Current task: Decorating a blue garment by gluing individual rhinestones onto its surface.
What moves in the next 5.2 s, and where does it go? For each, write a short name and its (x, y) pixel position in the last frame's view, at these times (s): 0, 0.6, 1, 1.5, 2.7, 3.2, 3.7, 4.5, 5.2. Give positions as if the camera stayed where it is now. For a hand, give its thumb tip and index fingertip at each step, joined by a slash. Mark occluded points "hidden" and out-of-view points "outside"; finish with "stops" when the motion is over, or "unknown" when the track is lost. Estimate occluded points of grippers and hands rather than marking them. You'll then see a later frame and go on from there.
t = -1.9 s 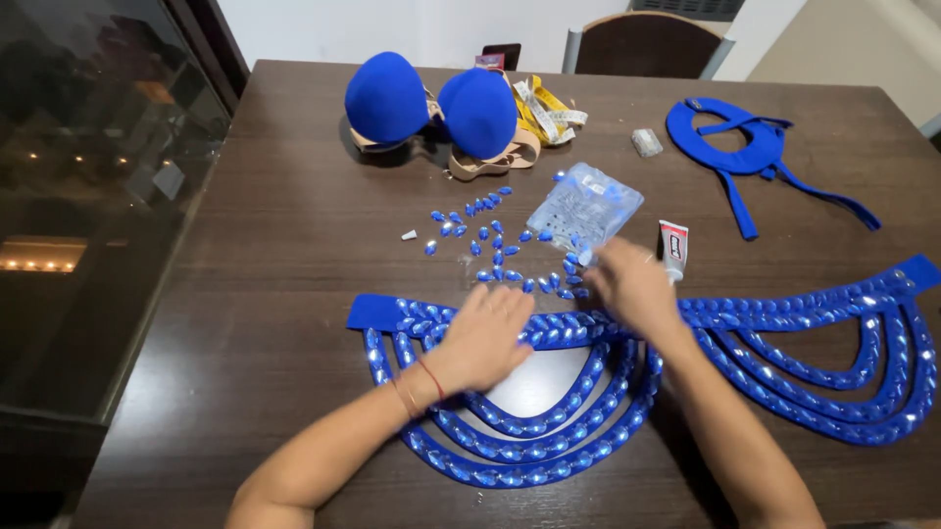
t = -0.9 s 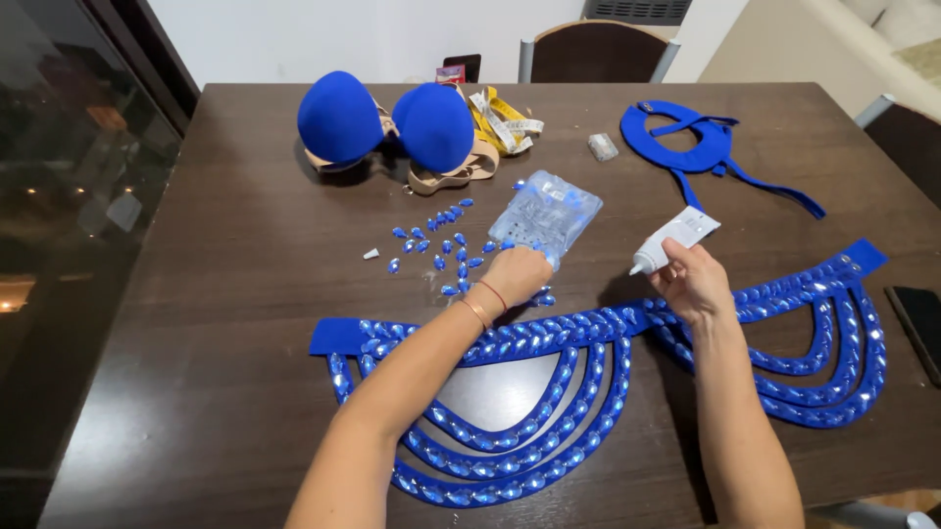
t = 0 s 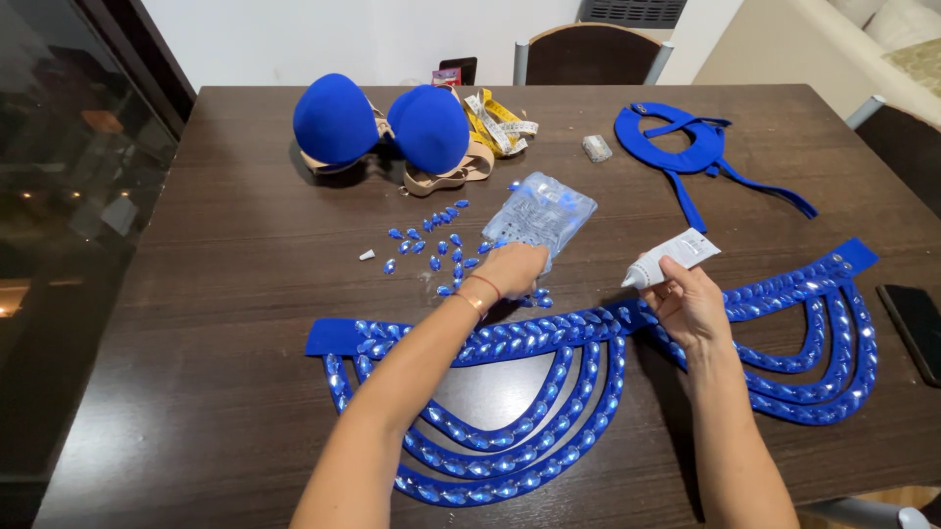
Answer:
glue tube: (670, 259) (635, 266) (618, 269) (627, 267) (630, 266) (562, 269) (518, 270) (543, 299) (522, 315)
blue teardrop rhinestone: hidden hidden hidden hidden hidden (505, 251) (494, 285) (473, 304) (478, 309)
left hand: (531, 282)/(536, 268) (547, 285)/(546, 282) (541, 284)/(543, 284) (541, 299)/(543, 278) (458, 248)/(464, 249) (509, 258)/(501, 247) (502, 301)/(497, 276) (475, 318)/(451, 277) (481, 322)/(454, 278)
right hand: (662, 256)/(664, 252) (625, 267)/(629, 262) (602, 269)/(608, 263) (610, 268)/(616, 261) (617, 265)/(621, 258) (557, 264)/(547, 267) (527, 258)/(510, 267) (515, 290)/(530, 269) (507, 297)/(517, 286)

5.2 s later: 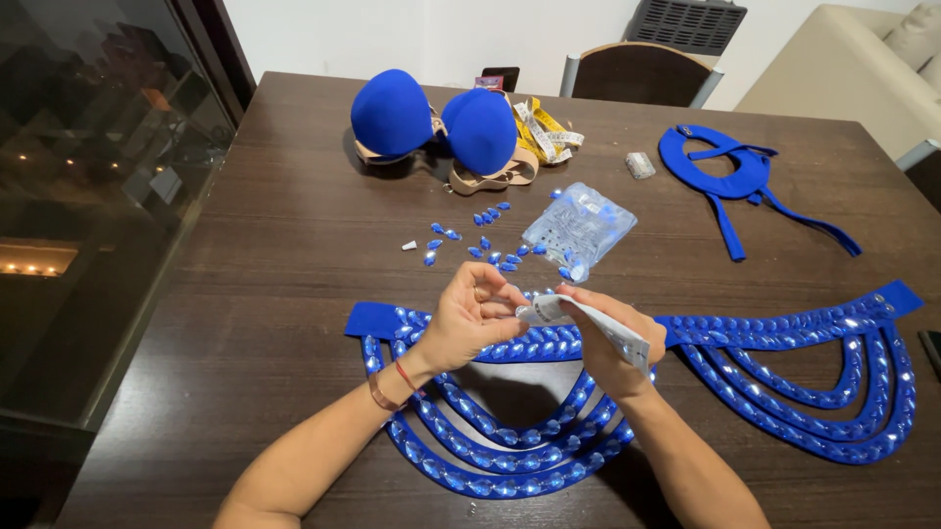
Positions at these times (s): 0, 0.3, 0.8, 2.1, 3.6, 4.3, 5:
glue tube: (588, 320) (587, 321) (591, 324) (684, 253) (684, 284) stops
blue teardrop rhinestone: (523, 313) (524, 315) (524, 312) (492, 284) (440, 326) (418, 310) (390, 327)
left hand: (526, 326)/(502, 281) (530, 330)/(505, 283) (526, 326)/(500, 280) (498, 293)/(473, 268) (440, 323)/(417, 284) (413, 311)/(419, 296) (395, 335)/(376, 330)
right hand: (561, 304)/(573, 294) (569, 305)/(570, 296) (573, 312)/(575, 307) (660, 249)/(729, 227) (436, 350)/(403, 263) (427, 321)/(399, 245) (454, 316)/(460, 255)

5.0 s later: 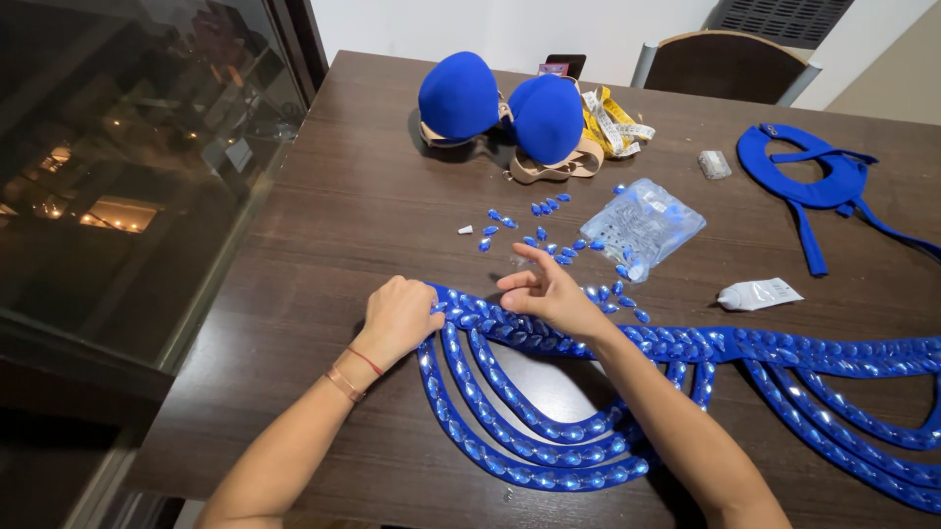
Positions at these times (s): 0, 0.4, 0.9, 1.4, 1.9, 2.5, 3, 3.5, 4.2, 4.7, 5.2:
glue tube: (759, 295) (759, 295) (759, 295) (759, 295) (759, 295) (759, 295) (759, 295) (759, 295) (759, 295) (759, 295) (780, 292)
blue rhinestone belt with loops: (728, 344) (732, 343) (793, 338) stops
blue teardrop rhinestone: (440, 310) (444, 317) (508, 357) (511, 359) hidden hidden (511, 347) stops
left hand: (444, 318)/(425, 311) (447, 326)/(431, 318) (512, 367)/(489, 360) (508, 370)/(489, 363) (503, 366)/(483, 358) (476, 365)/(468, 353) (476, 336)/(457, 330) (494, 385)/(498, 311) (549, 456)/(525, 442) unknown
right hand: (505, 305)/(516, 245) (499, 351)/(495, 298) (574, 389)/(566, 329) (551, 385)/(537, 352) (524, 386)/(508, 361) (520, 393)/(501, 364) (651, 306)/(651, 275) (621, 310)/(618, 297) (635, 318)/(632, 312) (632, 318)/(637, 315) (687, 293)/(708, 284)

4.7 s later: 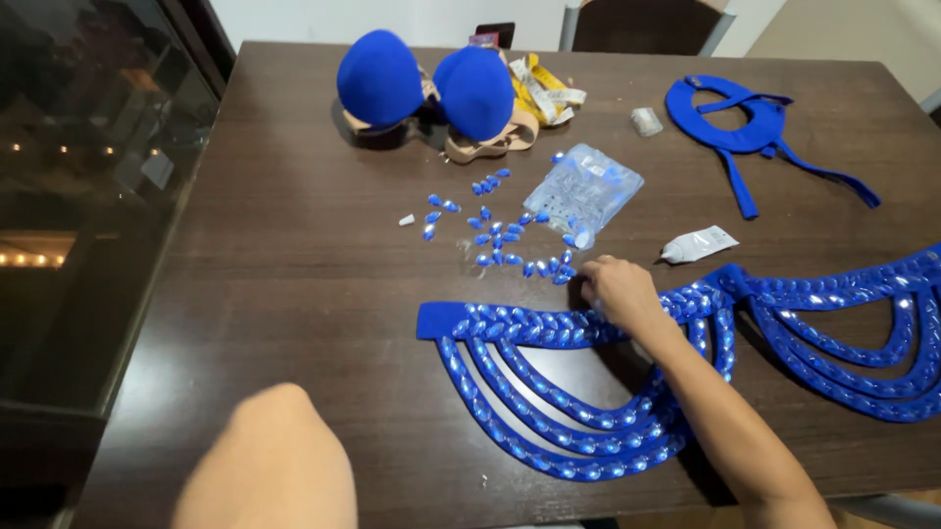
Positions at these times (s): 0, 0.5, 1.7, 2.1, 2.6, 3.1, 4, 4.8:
glue tube: (698, 245) (716, 244) (722, 227) (631, 216) (633, 190) (639, 207) (611, 268) (564, 293)
plastic bag of rhinestones: (584, 193) (584, 193) (584, 193) (585, 188) (579, 158) (580, 184) stops
right hand: (584, 287)/(589, 283) (632, 255)/(651, 243) (767, 197)/(739, 213) (593, 201)/(627, 201) (601, 189)/(613, 177) (611, 208)/(622, 203) (566, 254)/(588, 247) (524, 275)/(547, 264)

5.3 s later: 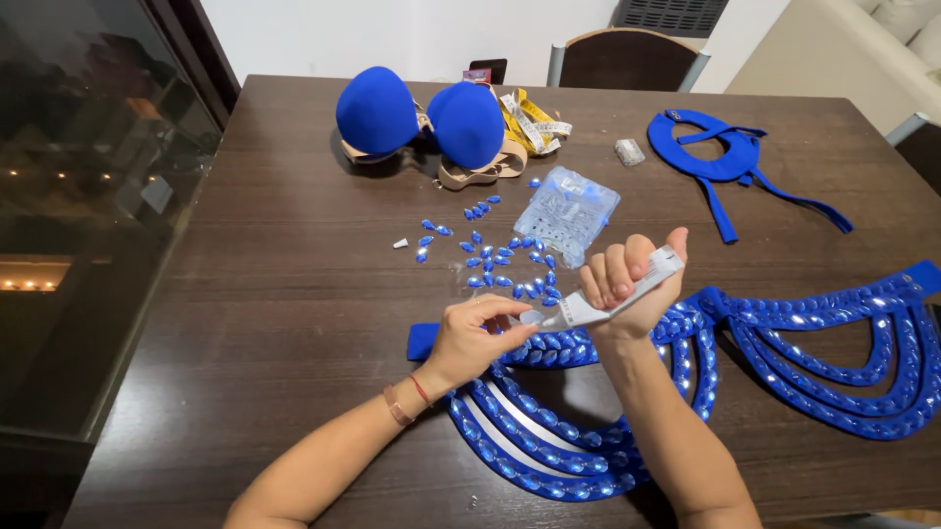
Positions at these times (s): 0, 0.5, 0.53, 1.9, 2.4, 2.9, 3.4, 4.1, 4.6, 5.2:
glue tube: (610, 294) (596, 298) (597, 298) (601, 298) (630, 276) (632, 253) (648, 265) stops
blue teardrop rhinestone: (531, 317) (532, 324) (532, 324) (533, 324) (528, 316) (453, 287) (484, 315) (484, 319) (469, 320) (452, 320)
left hand: (535, 326)/(530, 307) (536, 334)/(533, 314) (536, 334)/(533, 314) (534, 331)/(532, 313) (531, 326)/(525, 304) (463, 296)/(455, 282) (491, 327)/(484, 305) (487, 319)/(480, 306) (470, 316)/(480, 313) (450, 323)/(445, 309)
right hand: (684, 238)/(638, 278) (668, 240)/(623, 285) (667, 240)/(622, 285) (672, 239)/(626, 288) (702, 231)/(650, 268) (608, 252)/(633, 248) (490, 327)/(498, 274) (494, 323)/(494, 271) (490, 319)/(487, 268) (524, 282)/(523, 257)

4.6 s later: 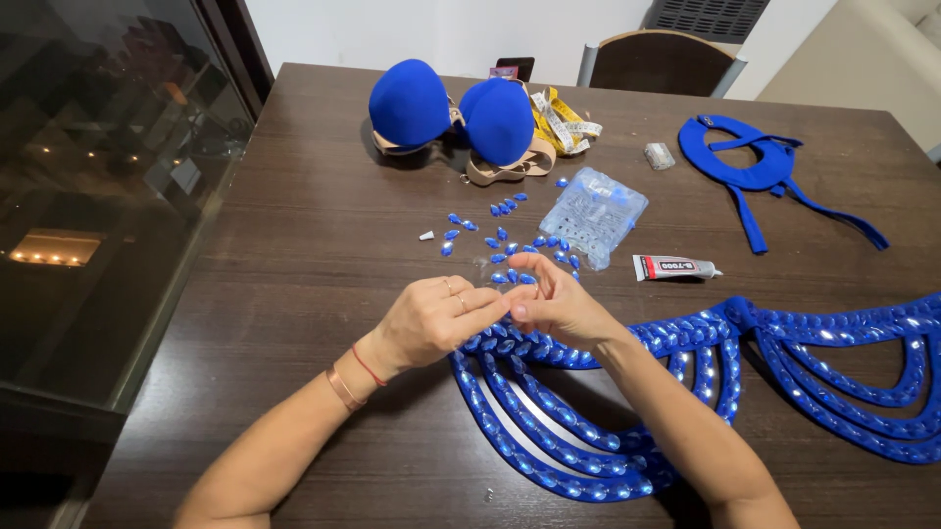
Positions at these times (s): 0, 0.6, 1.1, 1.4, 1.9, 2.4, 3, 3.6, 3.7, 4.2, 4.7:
blue teardrop rhinestone: (492, 313) (474, 312) (468, 325) stops
left hand: (497, 309)/(506, 306) (471, 316)/(467, 302) (460, 331)/(462, 321) (465, 333)/(467, 322) (464, 333)/(467, 324) (445, 313)/(455, 309) (451, 259)/(448, 260) (427, 229)/(420, 231) (430, 232)/(422, 234) (449, 252)/(443, 254) (479, 260)/(480, 258)
right hand: (512, 314)/(510, 264) (548, 279)/(547, 254) (524, 333)/(531, 291) (513, 354)/(508, 319) (484, 355)/(472, 332) (482, 356)/(468, 330) (555, 266)/(554, 248) (520, 266)/(521, 252) (520, 268)/(522, 249) (520, 269)/(524, 247) (528, 255)/(525, 247)

